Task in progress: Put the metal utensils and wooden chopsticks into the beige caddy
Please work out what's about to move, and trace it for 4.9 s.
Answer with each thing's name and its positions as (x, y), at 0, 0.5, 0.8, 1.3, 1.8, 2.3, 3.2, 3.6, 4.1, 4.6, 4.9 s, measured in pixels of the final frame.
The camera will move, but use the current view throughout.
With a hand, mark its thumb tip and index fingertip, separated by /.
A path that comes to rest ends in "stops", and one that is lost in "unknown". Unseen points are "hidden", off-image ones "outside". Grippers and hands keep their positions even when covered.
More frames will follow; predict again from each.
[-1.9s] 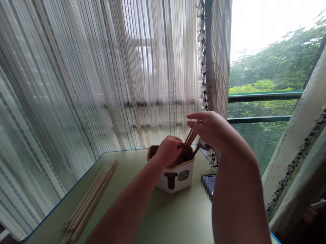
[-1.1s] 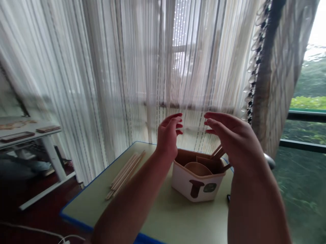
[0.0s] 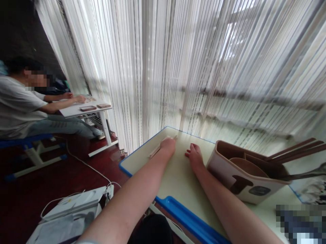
brown wooden chopstick: hidden (167, 150) (174, 155) (175, 161) (177, 175) (182, 164) (216, 136) (279, 127) outside outside outside
left hand: (174, 145)/(174, 145) (177, 146)/(175, 145) (180, 147)/(180, 149) (183, 156)/(182, 156) (184, 159)/(183, 158) (181, 158)/(186, 159) (206, 150)/(205, 145) (245, 146)/(243, 139) (303, 146)/(300, 143) (315, 154)/(313, 150) (310, 151)/(307, 147)
right hand: (191, 144)/(189, 144) (187, 145)/(187, 144) (190, 145)/(190, 143) (192, 144)/(189, 147) (188, 143)/(186, 145) (195, 130)/(193, 130) (239, 114)/(240, 103) outside outside outside outside

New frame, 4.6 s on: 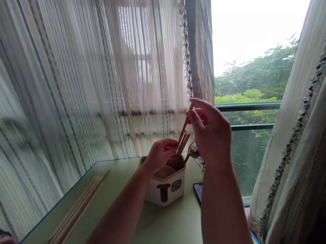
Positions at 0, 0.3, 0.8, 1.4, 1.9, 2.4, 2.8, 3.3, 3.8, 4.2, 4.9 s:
brown wooden chopstick: (182, 132) (181, 132) (178, 131) (180, 133) (179, 139) (177, 146) (176, 148) hidden hidden hidden hidden
brown wooden chopstick: (89, 200) (89, 200) (89, 200) (89, 200) (89, 200) (89, 200) (89, 200) (89, 200) (80, 199) (78, 199) (93, 203)
left hand: (179, 147)/(179, 144) (177, 146)/(177, 143) (176, 148)/(176, 144) (176, 148)/(179, 145) (175, 153)/(179, 149) (175, 150)/(178, 148) (175, 148)/(178, 145) (155, 135)/(155, 129) (85, 180)/(89, 173) (95, 186)/(98, 186) (103, 199)/(101, 203)
right hand: (193, 112)/(189, 99) (192, 113)/(189, 98) (185, 114)/(183, 103) (193, 126)/(186, 106) (193, 130)/(185, 114) (186, 135)/(180, 132) (185, 136)/(179, 133) (169, 132)/(162, 125) (101, 173)/(98, 168) (108, 188)/(108, 186) (118, 181)/(121, 176)

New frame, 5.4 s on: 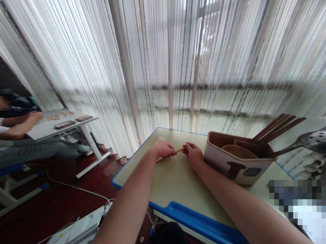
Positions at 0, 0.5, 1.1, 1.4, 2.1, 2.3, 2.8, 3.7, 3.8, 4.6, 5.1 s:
brown wooden chopstick: (170, 155) (170, 165) (275, 112) outside (314, 113) (315, 106) (300, 102) (271, 125) (263, 131) (269, 137) (271, 136)
left hand: (177, 155)/(176, 156) (181, 155)/(181, 155) (255, 120)/(251, 128) (312, 109)/(316, 112) (291, 114)/(294, 114) (287, 116)/(287, 115) (272, 117)/(275, 114) (259, 133)/(264, 132) (256, 135)/(261, 135) (260, 135)/(265, 133) (257, 136)/(263, 135)
right hand: (185, 144)/(186, 144) (187, 139)/(187, 138) outside outside outside outside outside (288, 103)/(283, 96) (278, 108)/(271, 107) (289, 114)/(285, 121) (290, 111)/(286, 120)

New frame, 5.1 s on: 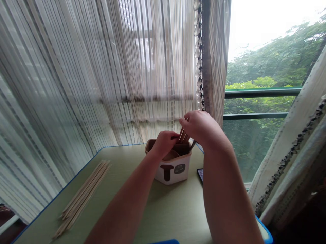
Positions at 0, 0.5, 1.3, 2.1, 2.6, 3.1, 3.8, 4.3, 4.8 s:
brown wooden chopstick: (180, 138) (172, 135) hidden hidden hidden hidden hidden hidden hidden
pale wooden chopstick: hidden hidden hidden hidden hidden (91, 188) (103, 179) (105, 183) (107, 185)
beige utensil caddy: (170, 165) (164, 161) stops
left hand: (178, 138)/(182, 137) (172, 136)/(174, 136) (121, 137)/(123, 129) (99, 171)/(104, 171) (100, 169)/(105, 169) (111, 167)/(114, 163) (119, 167)/(120, 162) (119, 174)/(120, 172) (118, 177)/(119, 173)
right hand: (183, 118)/(185, 124) (177, 118)/(179, 122) (130, 133)/(126, 126) (121, 167)/(118, 170) (122, 166)/(122, 165) (125, 165)/(124, 165) (128, 162)/(127, 160) (126, 160)/(125, 166) (128, 160)/(127, 165)

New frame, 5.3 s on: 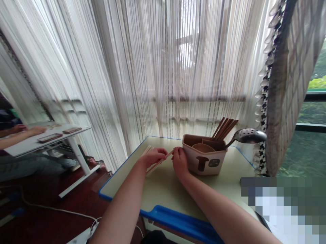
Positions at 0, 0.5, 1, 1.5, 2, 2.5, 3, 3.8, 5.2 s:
pale wooden chopstick: (160, 161) (160, 162) (160, 159) (167, 153) (181, 145) (208, 127) (202, 138) (195, 144) (192, 143)
left hand: (165, 159)/(167, 156) (166, 159)/(168, 157) (167, 156)/(168, 154) (168, 155)/(168, 153) (181, 155)/(179, 153) (204, 139)/(203, 140) (200, 146)/(200, 144) (196, 144)/(196, 144) (179, 142)/(181, 136)
right hand: (176, 148)/(174, 152) (176, 148)/(174, 152) (177, 146)/(174, 149) (178, 138)/(176, 141) (187, 123)/(185, 126) (221, 107)/(216, 104) (208, 119)/(204, 116) (201, 130)/(194, 131) (207, 125)/(197, 121)

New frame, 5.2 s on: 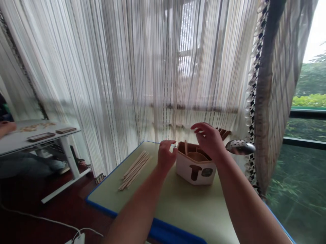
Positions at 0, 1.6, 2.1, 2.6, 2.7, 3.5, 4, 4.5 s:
pale wooden chopstick: hidden (141, 170) (148, 170) (150, 166) (153, 162) (170, 155) (177, 152) (200, 141)
left hand: (173, 149)/(175, 143) (152, 160)/(149, 161) (154, 160)/(151, 163) (157, 157)/(158, 161) (158, 155)/(161, 157) (169, 164)/(171, 162) (174, 162)/(176, 160) (196, 155)/(195, 153)
right hand: (200, 135)/(191, 130) (162, 164)/(165, 159) (163, 157)/(162, 159) (164, 152)/(164, 154) (165, 147)/(164, 148) (179, 133)/(180, 132) (182, 136)/(180, 136) (208, 123)/(205, 122)

